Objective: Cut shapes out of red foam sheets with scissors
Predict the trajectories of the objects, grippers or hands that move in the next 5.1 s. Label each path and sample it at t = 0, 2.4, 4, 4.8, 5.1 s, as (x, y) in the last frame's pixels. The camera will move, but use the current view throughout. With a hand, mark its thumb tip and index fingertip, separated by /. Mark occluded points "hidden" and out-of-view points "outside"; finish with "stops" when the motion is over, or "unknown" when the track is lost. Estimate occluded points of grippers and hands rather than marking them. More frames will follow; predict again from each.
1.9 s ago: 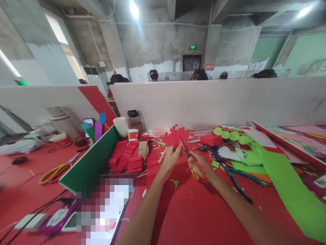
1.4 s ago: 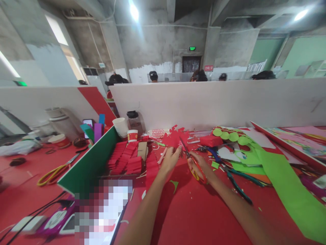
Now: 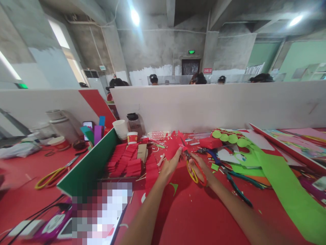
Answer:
red foam sheet with cut edges: (174, 144) (173, 140) hidden (181, 140) (181, 140)

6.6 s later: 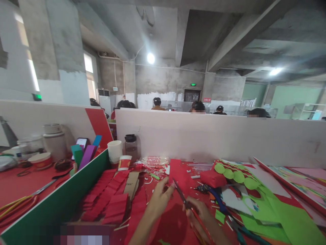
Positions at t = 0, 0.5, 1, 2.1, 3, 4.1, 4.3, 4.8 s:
red foam sheet with cut edges: (178, 171) (179, 172) (177, 171) (178, 172) (178, 172) (176, 172) (173, 173) (171, 175)
left hand: (177, 183)/(176, 189) (178, 184)/(174, 192) (178, 183)/(173, 192) (178, 184)/(177, 192) (178, 184)/(177, 191) (180, 185)/(177, 194) (180, 186)/(175, 197) (182, 187)/(176, 204)

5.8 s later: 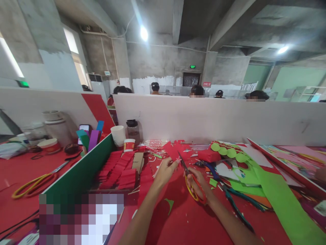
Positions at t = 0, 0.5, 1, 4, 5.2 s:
scissors with red and yellow handles: (191, 178) (191, 178) (191, 179) (191, 178) (204, 167)
red foam sheet with cut edges: (172, 150) (175, 150) (182, 152) (192, 160) (192, 160)
left hand: (180, 160)/(176, 169) (179, 159)/(177, 166) (175, 155)/(172, 161) (179, 161)/(177, 161) (188, 181)/(184, 172)
right hand: (187, 175)/(185, 179) (188, 174)/(186, 179) (186, 175)/(185, 180) (185, 174)/(187, 179) (202, 159)/(198, 165)

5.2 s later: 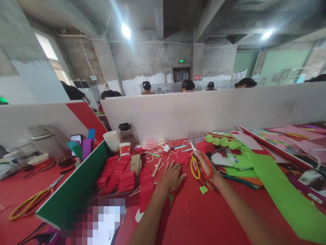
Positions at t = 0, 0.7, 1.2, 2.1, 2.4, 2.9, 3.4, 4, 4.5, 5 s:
red foam sheet with cut edges: (185, 156) (185, 156) (196, 150) (195, 155) (193, 155) (187, 159) (185, 159) (186, 156) (187, 156) (184, 155)
left hand: (186, 174)/(182, 166) (179, 164)/(181, 154) (189, 175)/(195, 169) (187, 163)/(187, 162) (187, 163)/(188, 162) (185, 162)/(184, 164) (184, 160)/(182, 164) (181, 157)/(180, 161) (181, 157)/(179, 162) (174, 155)/(173, 160)
right hand: (195, 152)/(193, 158) (196, 151)/(194, 157) (195, 155)/(196, 158) (190, 160)/(188, 156) (189, 162)/(187, 157) (186, 166)/(185, 159) (186, 166)/(186, 158) (188, 161)/(190, 159) (186, 161)/(187, 158) (189, 157)/(193, 155)

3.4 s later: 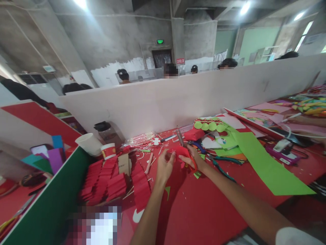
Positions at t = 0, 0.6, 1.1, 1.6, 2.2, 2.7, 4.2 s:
scissors with red and yellow handles: (186, 150) (189, 152) (187, 152) (189, 148) (184, 163) hidden (181, 163)
red foam sheet with cut edges: (176, 151) (177, 149) (178, 148) (175, 147) (168, 144) (170, 144) (176, 145)
left hand: (176, 152)/(174, 156) (172, 149)/(171, 153) (172, 150)/(171, 155) (165, 149)/(164, 154) (159, 147)/(159, 153) (160, 147)/(160, 152) (166, 149)/(165, 154)
right hand: (179, 157)/(177, 150) (180, 152)/(182, 150) (178, 153)/(178, 150) (180, 148)/(184, 145) (178, 162)/(177, 167) unknown

